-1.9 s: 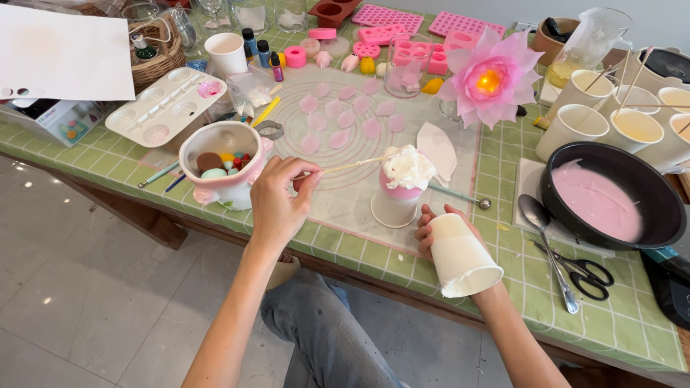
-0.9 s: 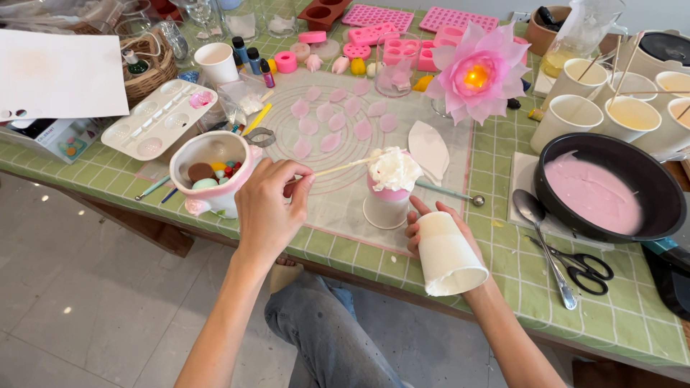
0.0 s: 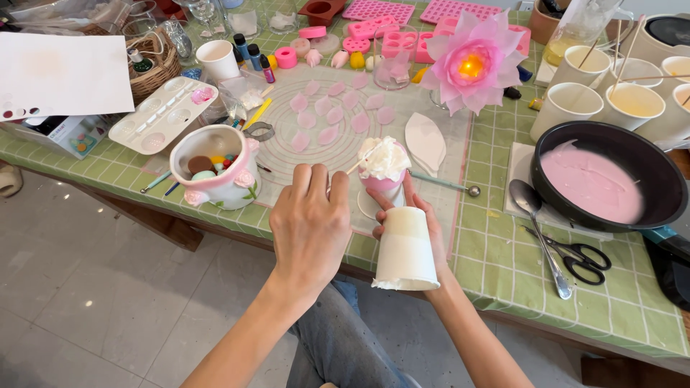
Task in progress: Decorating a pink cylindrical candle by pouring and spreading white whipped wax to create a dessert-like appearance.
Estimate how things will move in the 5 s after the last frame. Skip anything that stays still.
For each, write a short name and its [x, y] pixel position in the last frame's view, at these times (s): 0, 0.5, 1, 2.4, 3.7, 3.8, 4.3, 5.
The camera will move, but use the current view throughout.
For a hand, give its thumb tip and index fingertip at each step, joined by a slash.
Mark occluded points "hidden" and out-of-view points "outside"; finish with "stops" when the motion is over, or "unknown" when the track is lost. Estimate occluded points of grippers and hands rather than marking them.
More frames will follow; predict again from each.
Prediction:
thin wooden stick: [354, 167] [364, 169] [325, 153] [323, 144] [315, 163] [315, 163] [314, 163] [328, 168]
white paper cup of whipped wax: [405, 250] [413, 249] [447, 210] [457, 190] stops
left hand: [332, 202]/[336, 192] [347, 199]/[351, 188] [305, 161]/[303, 156] [296, 150]/[294, 151] [289, 171]/[289, 174] [290, 168]/[290, 172] [288, 167]/[288, 171] [306, 181]/[301, 181]
right hand: [417, 194]/[405, 166] [419, 193]/[403, 167] [445, 169]/[420, 160] [450, 151]/[430, 147] [450, 154]/[427, 151] stops

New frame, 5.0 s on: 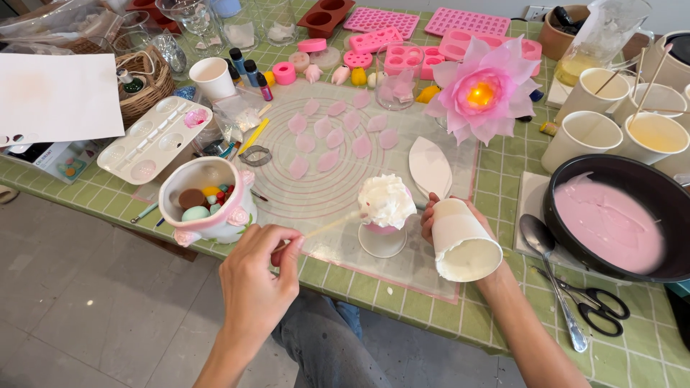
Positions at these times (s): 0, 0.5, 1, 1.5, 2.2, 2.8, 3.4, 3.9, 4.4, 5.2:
thin wooden stick: [327, 227] [358, 237] [365, 249] [370, 257] [374, 254] [332, 221] [364, 248] [381, 242] [361, 208] [352, 198]
white paper cup of whipped wax: [464, 241] [461, 242] [459, 242] [461, 242] [460, 242] [459, 243] [450, 259] stops
left hand: [302, 243]/[297, 243] [321, 268]/[320, 262] [329, 282]/[336, 271] [333, 286]/[341, 280] [331, 287]/[338, 281] [300, 243]/[298, 239] [348, 276]/[348, 266] [352, 280]/[364, 255] [323, 221]/[323, 215] [319, 206]/[318, 201]
right hand: [459, 198]/[434, 195] [456, 199]/[431, 195] [457, 199]/[432, 196] [457, 199]/[433, 196] [454, 199]/[432, 195] [454, 200]/[432, 196] [435, 209]/[405, 200] stops

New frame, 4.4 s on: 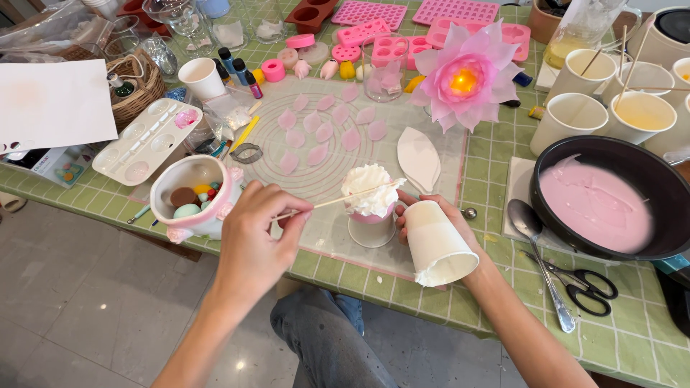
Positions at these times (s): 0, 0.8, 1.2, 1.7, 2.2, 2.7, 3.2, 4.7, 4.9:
thin wooden stick: [340, 199] [329, 190] [329, 182] [319, 169] [307, 167] [322, 158] [318, 152] [287, 218] [293, 227]
left hand: [303, 214]/[302, 208] [297, 199]/[295, 195] [296, 187]/[297, 179] [298, 173]/[301, 165] [281, 177]/[284, 168] [302, 156]/[303, 152] [285, 155]/[287, 148] [264, 236]/[263, 233] [267, 248]/[264, 244]

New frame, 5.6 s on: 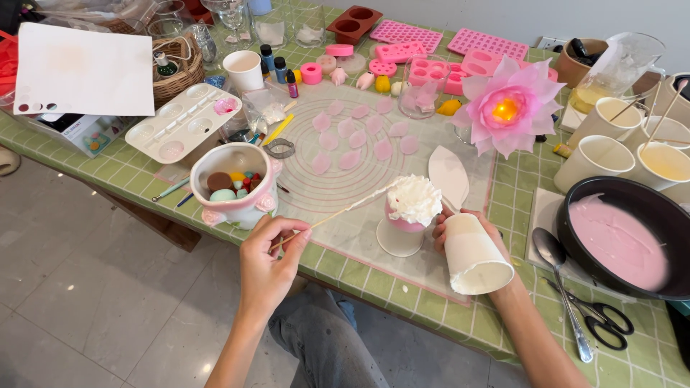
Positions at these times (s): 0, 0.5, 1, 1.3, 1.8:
left hand: [310, 234]/[307, 231] [309, 230]/[306, 228] [305, 230]/[306, 231] [322, 230]/[324, 229] [315, 231]/[318, 233]

